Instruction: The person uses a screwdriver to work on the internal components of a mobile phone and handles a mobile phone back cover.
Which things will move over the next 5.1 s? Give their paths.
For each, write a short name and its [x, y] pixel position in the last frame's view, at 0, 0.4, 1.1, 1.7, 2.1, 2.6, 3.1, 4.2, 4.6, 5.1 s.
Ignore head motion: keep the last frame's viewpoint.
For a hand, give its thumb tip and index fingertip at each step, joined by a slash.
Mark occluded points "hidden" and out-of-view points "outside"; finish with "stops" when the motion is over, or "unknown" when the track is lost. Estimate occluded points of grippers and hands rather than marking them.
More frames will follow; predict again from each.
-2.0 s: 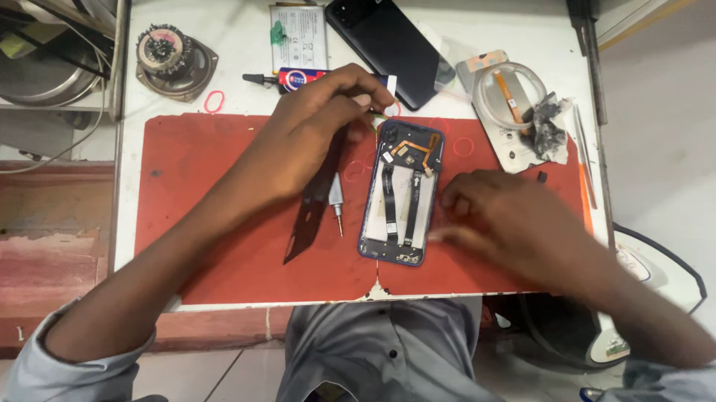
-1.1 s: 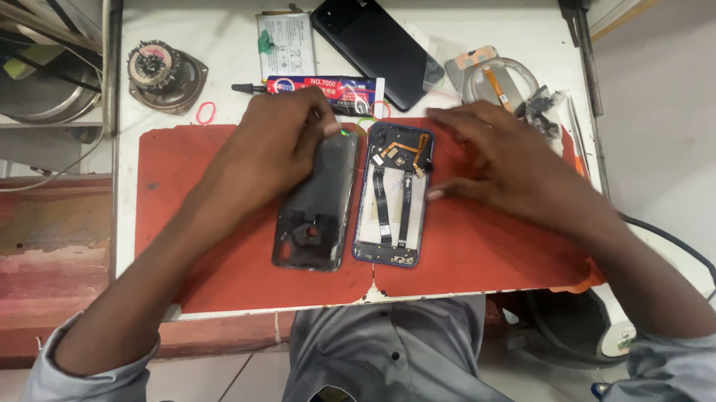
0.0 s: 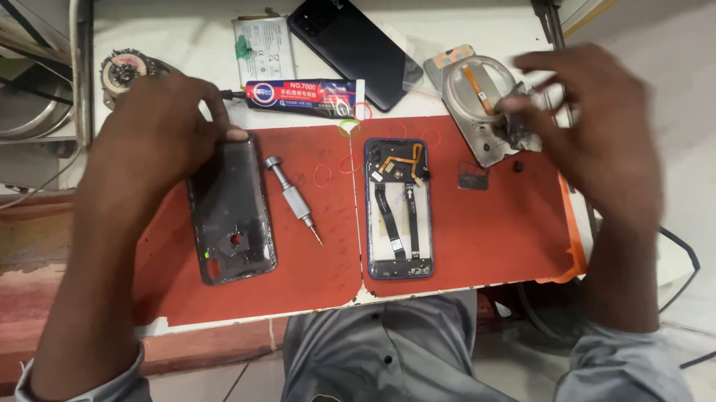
silver precision screwdriver: [294, 200] [294, 200] [303, 194] [410, 250] [464, 186] [468, 186] [461, 191] [436, 181] [438, 178] [441, 174]
orange flex cable: [403, 161] [403, 161] [403, 161] [403, 161] [403, 161] [376, 166] [387, 179] [382, 170] stops
left hand: [232, 124]/[222, 122] [260, 140]/[236, 128] [285, 156]/[297, 146] [382, 226]/[400, 206] [359, 174]/[372, 154] [378, 183]/[385, 149] [392, 196]/[382, 180] [383, 186]/[384, 169] [375, 165]/[383, 167] [375, 164]/[381, 169]
right hand: [495, 113]/[510, 63] [564, 157]/[593, 135] [471, 191]/[477, 175] [412, 245]/[400, 247] [416, 190]/[439, 167] [449, 177]/[446, 164] [430, 188]/[425, 186] [404, 173]/[410, 173] [403, 167]/[417, 174] [403, 162]/[414, 178]

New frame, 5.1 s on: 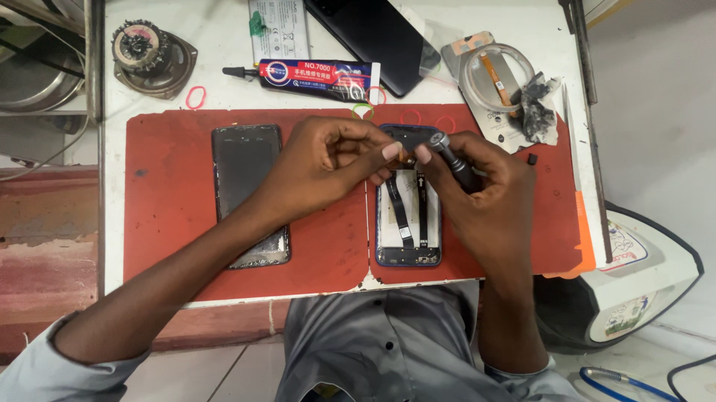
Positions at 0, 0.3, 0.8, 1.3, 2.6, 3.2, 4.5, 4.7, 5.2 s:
silver precision screwdriver: [458, 165] [460, 177] [459, 177] [456, 173] [456, 167] [451, 170] [456, 167] [457, 167] [439, 174]
left hand: [392, 151]/[396, 157] [391, 149]/[395, 156] [390, 148]/[393, 156] [394, 161]/[396, 159] [384, 162]/[394, 128] [387, 166]/[394, 136] [402, 179]/[404, 145] [402, 175]/[398, 146] [390, 168]/[392, 147]
right hand: [421, 150]/[430, 167] [426, 170]/[428, 151] [424, 170]/[435, 129] [424, 165]/[428, 139] [427, 156]/[430, 137] [416, 164]/[431, 127] [425, 165]/[424, 142] [423, 164]/[422, 143] [399, 172]/[403, 147]

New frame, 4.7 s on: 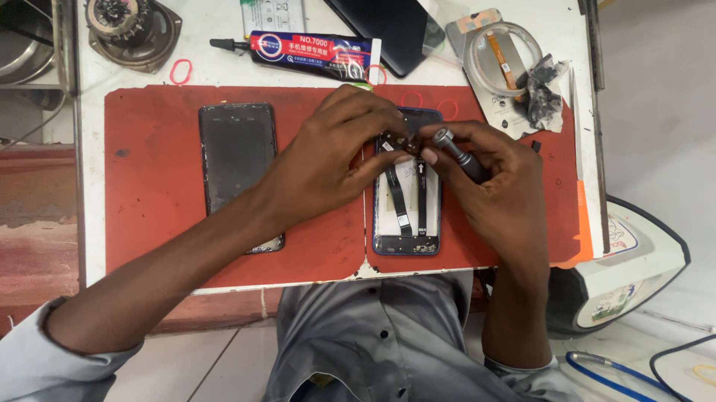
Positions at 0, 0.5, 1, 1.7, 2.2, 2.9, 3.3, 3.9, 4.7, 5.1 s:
silver precision screwdriver: [463, 157] [444, 164] [440, 163] [451, 158] [461, 150] [471, 138] [470, 120] [466, 97] [466, 106] [456, 124]
orange flex cable: [415, 140] [402, 143] [397, 151] [406, 141] [410, 137] [402, 136] [411, 126] [418, 111] [412, 120] [408, 131]
left hand: [406, 163]/[404, 132] [394, 155]/[397, 134] [391, 146]/[392, 130] [394, 140]/[396, 128] [395, 146]/[400, 133] [393, 157]/[407, 99] [391, 126]/[405, 86] [390, 122]/[400, 91] [398, 135]/[405, 122] [395, 129]/[403, 108]
right hand: [428, 153]/[427, 130] [403, 160]/[408, 134] [393, 169]/[395, 146] [420, 150]/[415, 137] [431, 141]/[426, 121] [441, 131]/[440, 109] [431, 119]/[436, 98] [433, 108]/[425, 93] [424, 115]/[423, 98] [413, 146]/[422, 126]

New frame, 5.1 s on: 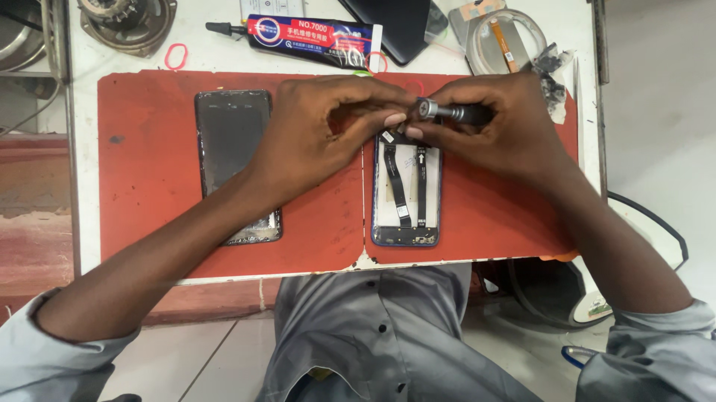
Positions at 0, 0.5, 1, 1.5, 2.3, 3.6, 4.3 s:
silver precision screwdriver: [456, 112] [479, 101] [482, 89] [450, 124] [455, 122] [485, 91] [466, 106]
left hand: [396, 115]/[404, 95] [384, 121]/[391, 96] [393, 135]/[395, 102] [387, 137]/[393, 109] [392, 137]/[398, 111] [392, 114]/[387, 102] [396, 118]/[390, 103]
right hand: [413, 134]/[421, 114] [444, 120]/[445, 110] [434, 98]/[448, 97] [434, 133]/[428, 116] [447, 126]/[438, 112] [436, 107]/[435, 98] [426, 126]/[431, 123]

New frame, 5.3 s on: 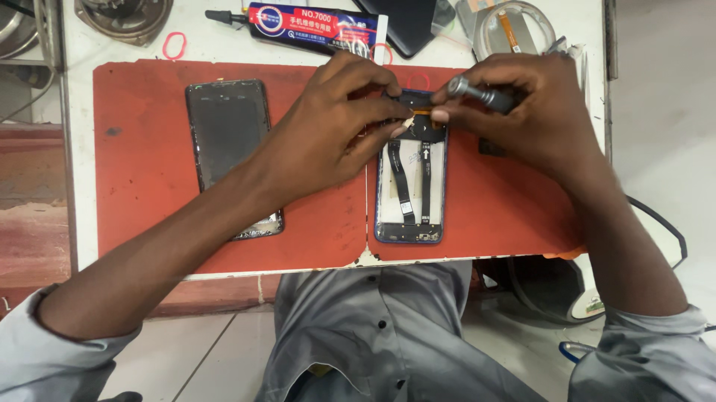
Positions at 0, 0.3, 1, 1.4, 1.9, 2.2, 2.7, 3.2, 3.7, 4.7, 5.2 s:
silver precision screwdriver: [488, 96] [478, 101] [485, 102] [527, 51] [501, 75] [500, 83] [481, 80] [480, 98] [486, 100] [488, 103] [506, 114]
left hand: [401, 136]/[400, 118] [404, 149]/[412, 128] [395, 149]/[433, 122] [396, 155]/[412, 134] [397, 169]/[417, 129] [400, 166]/[422, 128] [400, 167]/[422, 122] [403, 164]/[434, 93] [396, 169]/[428, 161] [395, 138]/[406, 118] [418, 169]/[414, 136]
right hand: [438, 117]/[447, 102] [433, 120]/[442, 103] [446, 122]/[454, 104] [523, 66]/outside [496, 86]/[538, 13] [483, 87]/[532, 23] [447, 104]/[476, 58] [519, 97]/[492, 62] [479, 109]/[508, 53] [510, 81]/[510, 46] [495, 130]/[577, 60]

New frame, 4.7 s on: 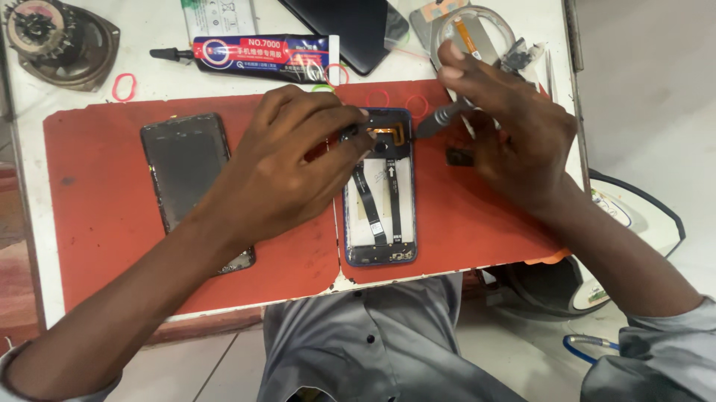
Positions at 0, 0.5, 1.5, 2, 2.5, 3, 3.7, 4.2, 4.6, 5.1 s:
black phone back cover: [195, 191] [195, 191] [204, 197] [267, 191] [282, 200] [284, 197] [286, 192] [292, 226] stops
silver precision screwdriver: [443, 116] [459, 127] [450, 108] [449, 105] [448, 109] [447, 114] [441, 128] [437, 135] [440, 132] [445, 133]
left hand: [357, 160]/[364, 140] [382, 188]/[373, 157] [153, 145]/[138, 136] [266, 200]/[255, 200] [299, 203]/[285, 203] [309, 202]/[300, 196] [304, 200]/[291, 186] [326, 189]/[326, 174] [389, 173]/[396, 144] [380, 175]/[393, 136]
right hand: [464, 91]/[451, 61] [454, 142]/[518, 69] [456, 120]/[469, 56] [448, 116]/[469, 48] [447, 118]/[468, 56] [456, 120]/[460, 62] [462, 119]/[439, 99] [450, 133]/[441, 105] [443, 142]/[435, 97] [452, 131]/[447, 104]

